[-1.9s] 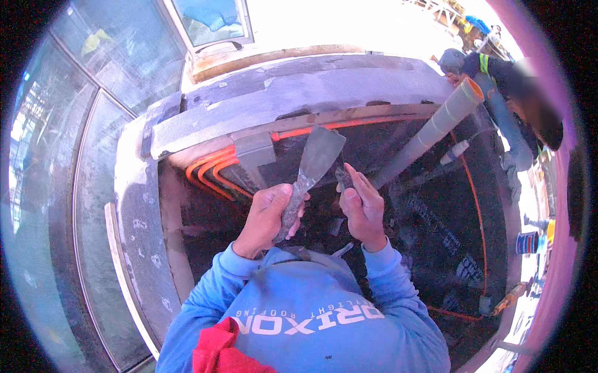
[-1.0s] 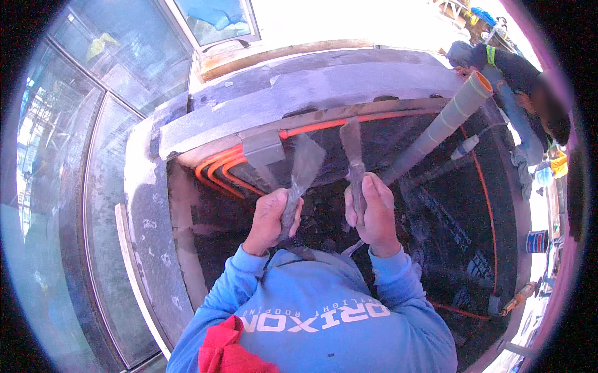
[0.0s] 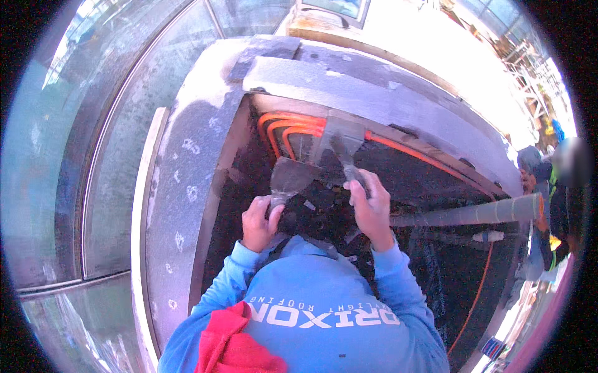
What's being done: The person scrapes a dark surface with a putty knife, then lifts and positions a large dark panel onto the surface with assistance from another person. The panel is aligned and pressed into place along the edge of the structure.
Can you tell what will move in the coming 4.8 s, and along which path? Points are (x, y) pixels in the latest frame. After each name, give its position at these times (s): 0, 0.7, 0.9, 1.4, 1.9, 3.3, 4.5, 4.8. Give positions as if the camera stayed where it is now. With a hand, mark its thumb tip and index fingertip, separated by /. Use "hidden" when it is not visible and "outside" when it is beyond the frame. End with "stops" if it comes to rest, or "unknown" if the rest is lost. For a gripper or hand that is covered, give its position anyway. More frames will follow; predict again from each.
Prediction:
wide putty knife: (283, 191) (255, 209) (258, 203) (264, 202) (295, 210) (312, 204) (240, 209) (245, 203)
narrow putty knife: (349, 168) (290, 118) (289, 118) (304, 130) (361, 199) (458, 185) (288, 114) (287, 119)
left hand: (283, 207)/(274, 199) (255, 223)/(248, 217) (257, 216)/(250, 210) (265, 217)/(258, 210) (299, 227)/(290, 218) (312, 220)/(304, 208) (249, 222)/(238, 217) (252, 216)/(241, 210)
right hand: (354, 182)/(354, 169) (287, 129)/(295, 114) (288, 131)/(297, 116) (303, 144)/(313, 135) (357, 210)/(363, 200) (454, 189)/(451, 188) (285, 128)/(294, 113) (286, 131)/(295, 117)

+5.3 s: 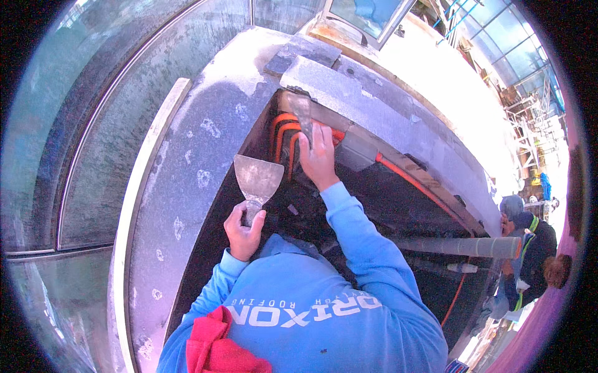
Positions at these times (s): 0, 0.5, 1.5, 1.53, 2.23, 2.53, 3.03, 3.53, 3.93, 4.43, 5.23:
wide putty knife: (256, 197) (252, 200) (251, 203) (251, 203) (295, 190) (358, 221) (383, 245) (372, 221) (366, 221) (291, 203) (288, 200)
narrow putty knife: (306, 122) (309, 125) (299, 116) (299, 116) (363, 192) (397, 202) (409, 245) (427, 253) (394, 239) (367, 184) (356, 163)
left hand: (262, 213)/(251, 205) (259, 216)/(249, 208) (256, 218)/(247, 209) (256, 218)/(247, 210) (294, 208)/(286, 191) (340, 235)/(343, 220) (366, 255)/(367, 246) (362, 237)/(362, 216) (353, 238)/(358, 217) (287, 219)/(282, 202) (284, 215)/(278, 198)
right hand: (303, 136)/(312, 125) (305, 139)/(317, 127) (293, 126)/(306, 115) (293, 127)/(305, 116) (372, 197)/(350, 190) (398, 217)/(378, 208) (413, 240)/(401, 246) (425, 265)/(415, 251) (393, 252)/(384, 243) (362, 194)/(373, 180) (351, 166)/(364, 158)

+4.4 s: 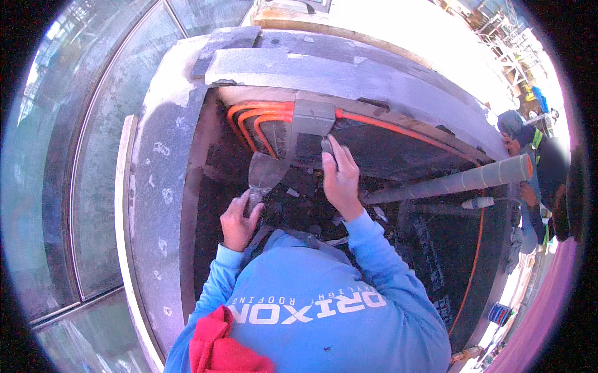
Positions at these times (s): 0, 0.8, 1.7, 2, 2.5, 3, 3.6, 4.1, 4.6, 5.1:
wide putty knife: (259, 189) (258, 187) (110, 192) (325, 170) hidden hidden hidden hidden hidden hidden
narrow putty knife: (326, 145) (313, 127) (336, 161) (348, 180) hidden hidden hidden hidden hidden hidden
long dark gray stone panel: (360, 83) (360, 83) (360, 83) (360, 83) (360, 83) (360, 83) (363, 93) (382, 123) (389, 125) (381, 136)
left hand: (261, 206)/(249, 192) (260, 203)/(248, 189) (138, 207)/(122, 196) (317, 202)/(310, 174) (406, 255)/(412, 241) (344, 198)/(350, 177) (312, 97)/(322, 66) (308, 99)/(330, 61) (302, 99)/(326, 64) (309, 111)/(334, 77)
right hand: (324, 157)/(331, 138) (308, 132)/(320, 119) (271, 217)/(274, 200) (327, 221)/(355, 181) (493, 300)/(491, 300) (499, 290)/(500, 296) (442, 167)/(429, 156) (428, 153)/(415, 139) (440, 161)/(431, 137) (399, 139)/(391, 122)

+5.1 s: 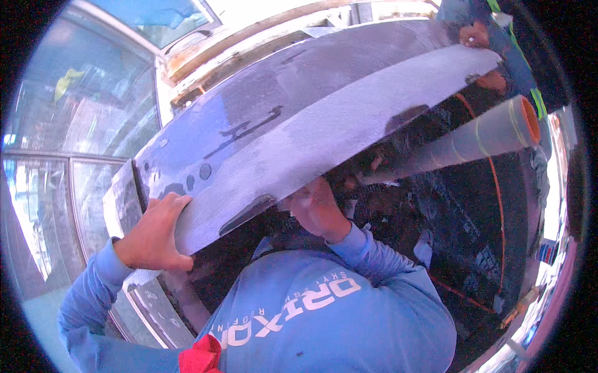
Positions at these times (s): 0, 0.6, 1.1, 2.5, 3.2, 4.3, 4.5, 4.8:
long dark gray stone panel: (322, 140) (328, 173) (295, 187) (288, 176) (304, 179) stops
left hand: (185, 262)/(186, 200) (204, 287)/(209, 231) (212, 296)/(213, 250) (174, 244)/(184, 227) (168, 241)/(177, 226) (174, 241)/(184, 229) stops
right hand: (302, 194)/(290, 165) (307, 199)/(306, 170) (314, 188)/(300, 158) (356, 163)/(326, 149) (308, 184)/(306, 160) (316, 180)/(306, 163) stops

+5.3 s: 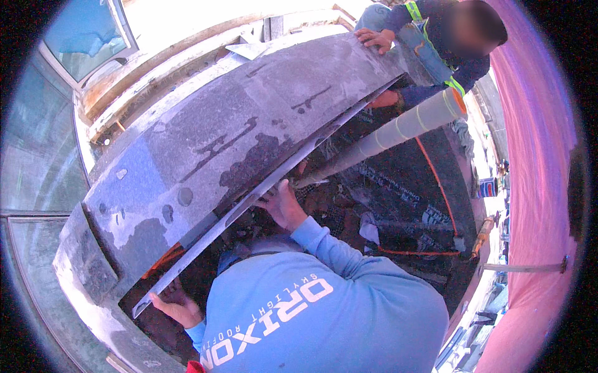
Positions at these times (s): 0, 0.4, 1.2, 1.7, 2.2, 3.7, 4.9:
long dark gray stone panel: (263, 187) (262, 185) (251, 193) (253, 188) (253, 190) (250, 190) (215, 215)
left hand: (148, 295)/(155, 279) (144, 295)/(151, 277) (143, 292)/(145, 273) (141, 288)/(142, 272) (136, 288)/(141, 270) (137, 285)/(140, 268) (140, 272)/(145, 261)
right hand: (285, 181)/(264, 172) (284, 180)/(261, 174) (287, 176)/(263, 166) (275, 168)/(259, 167) (269, 166)/(258, 166) (273, 160)/(254, 161) (281, 149)/(258, 151)

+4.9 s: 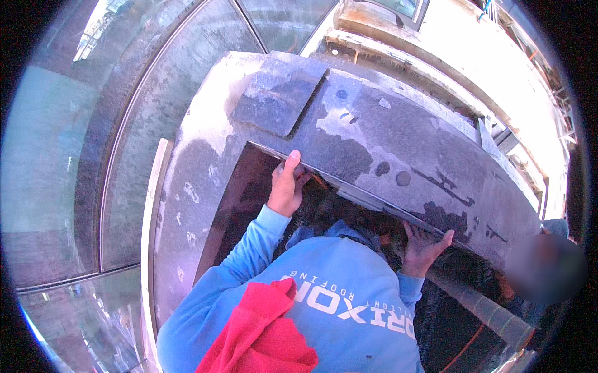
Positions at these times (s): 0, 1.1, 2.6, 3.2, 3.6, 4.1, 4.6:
long dark gray stone panel: (383, 205) (390, 205) (415, 222) (411, 223) stops
left hand: (291, 153)/(300, 153) (293, 155)/(302, 154) (274, 150)/(286, 146) (268, 149)/(283, 147) stops
right hand: (453, 232)/(440, 212) (453, 232)/(439, 212) (437, 224)/(428, 213) (433, 224)/(425, 214) (433, 224)/(428, 215) (433, 226)/(427, 215) (434, 226)/(433, 216)

